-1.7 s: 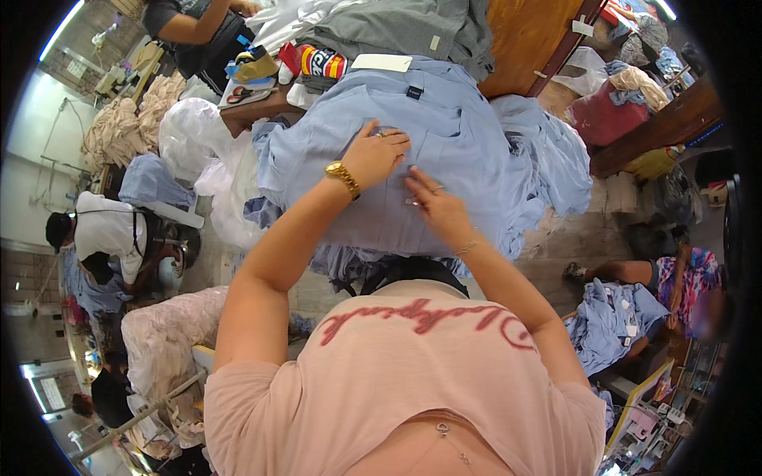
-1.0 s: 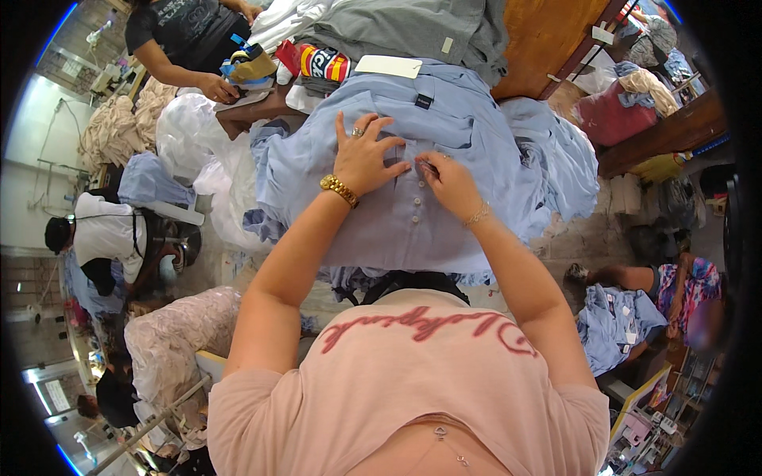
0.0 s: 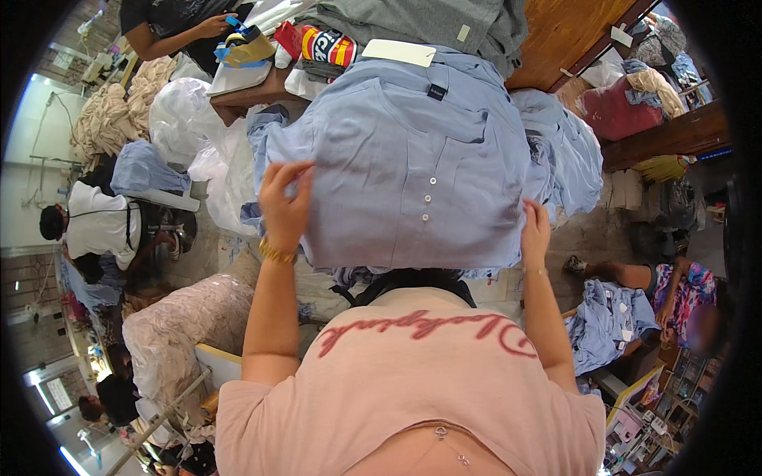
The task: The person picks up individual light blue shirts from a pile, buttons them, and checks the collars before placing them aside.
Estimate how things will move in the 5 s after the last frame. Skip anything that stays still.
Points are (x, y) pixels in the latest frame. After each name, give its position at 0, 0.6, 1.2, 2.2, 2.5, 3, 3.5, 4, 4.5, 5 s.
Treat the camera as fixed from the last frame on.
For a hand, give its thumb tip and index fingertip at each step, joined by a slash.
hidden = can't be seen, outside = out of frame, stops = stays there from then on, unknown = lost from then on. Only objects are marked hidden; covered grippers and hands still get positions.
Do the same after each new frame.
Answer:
left hand: (315, 175)/(311, 168) (284, 223)/(281, 222) (302, 241)/(296, 232) (414, 253)/(416, 252) (410, 253)/(413, 251) (415, 251)/(416, 248) (412, 250)/(414, 247) (404, 254)/(410, 250) (377, 274)/(383, 278) (399, 246)/(406, 216)
right hand: (529, 209)/(523, 203) (507, 258)/(509, 253) (504, 255)/(507, 250) (432, 257)/(435, 254) (441, 264)/(446, 258) (440, 266)/(441, 251) (438, 261)/(441, 253) (435, 254)/(431, 246) (482, 262)/(475, 252) (437, 255)/(430, 246)

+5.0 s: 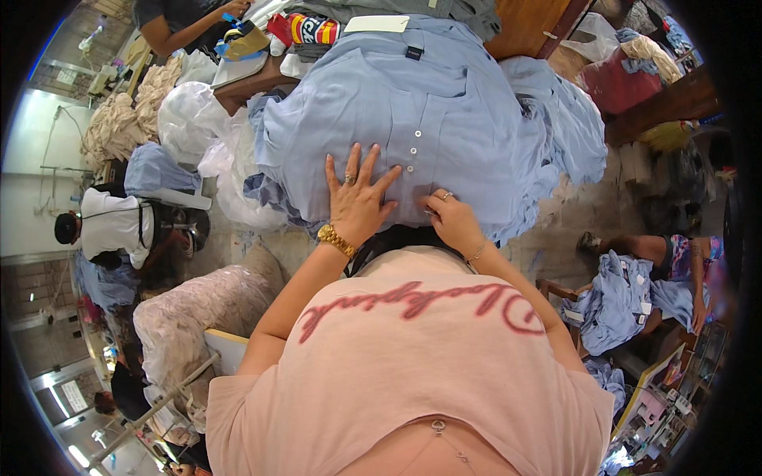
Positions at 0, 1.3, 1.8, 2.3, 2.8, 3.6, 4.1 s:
small thread snips: (429, 211) (541, 230) (538, 224) (535, 217) (532, 210) (446, 114) (455, 117)
left hand: (393, 201)/(396, 170) (280, 204)/(282, 214) (281, 206)/(276, 216) (267, 198)/(263, 199) (377, 97)/(379, 91) (396, 84)/(402, 82) (379, 83)/(391, 73)
right hand: (434, 212)/(426, 202) (526, 221)/(528, 223) (514, 228)/(516, 230) (519, 225)/(523, 224) (519, 211)/(523, 207) (425, 111)/(423, 107) (441, 118)/(438, 110)

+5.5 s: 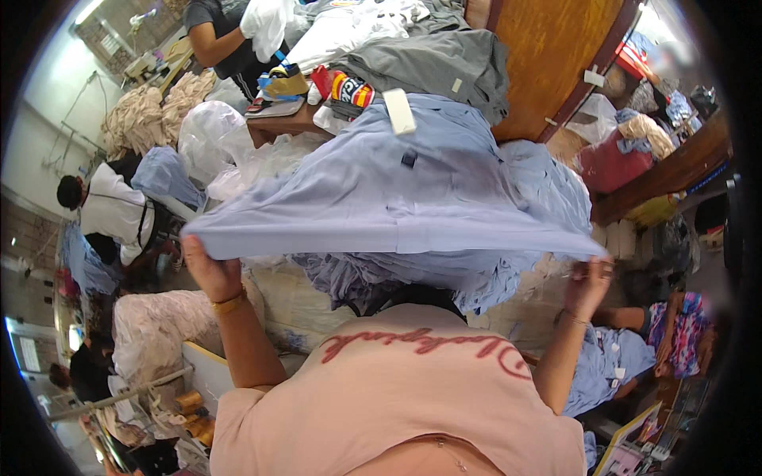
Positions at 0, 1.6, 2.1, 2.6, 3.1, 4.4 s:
light blue buttoned shirt with tag: (400, 205) (389, 428) (419, 463) (432, 458) (432, 458) hidden
small thread snips: hidden hidden hidden hidden (490, 341) (533, 268)
light blue shirt: hidden hidden hidden hidden (460, 235) (421, 200)
left hand: (193, 237)/(197, 221) outside outside outside (456, 435)/(450, 431) (297, 153)/(303, 155)

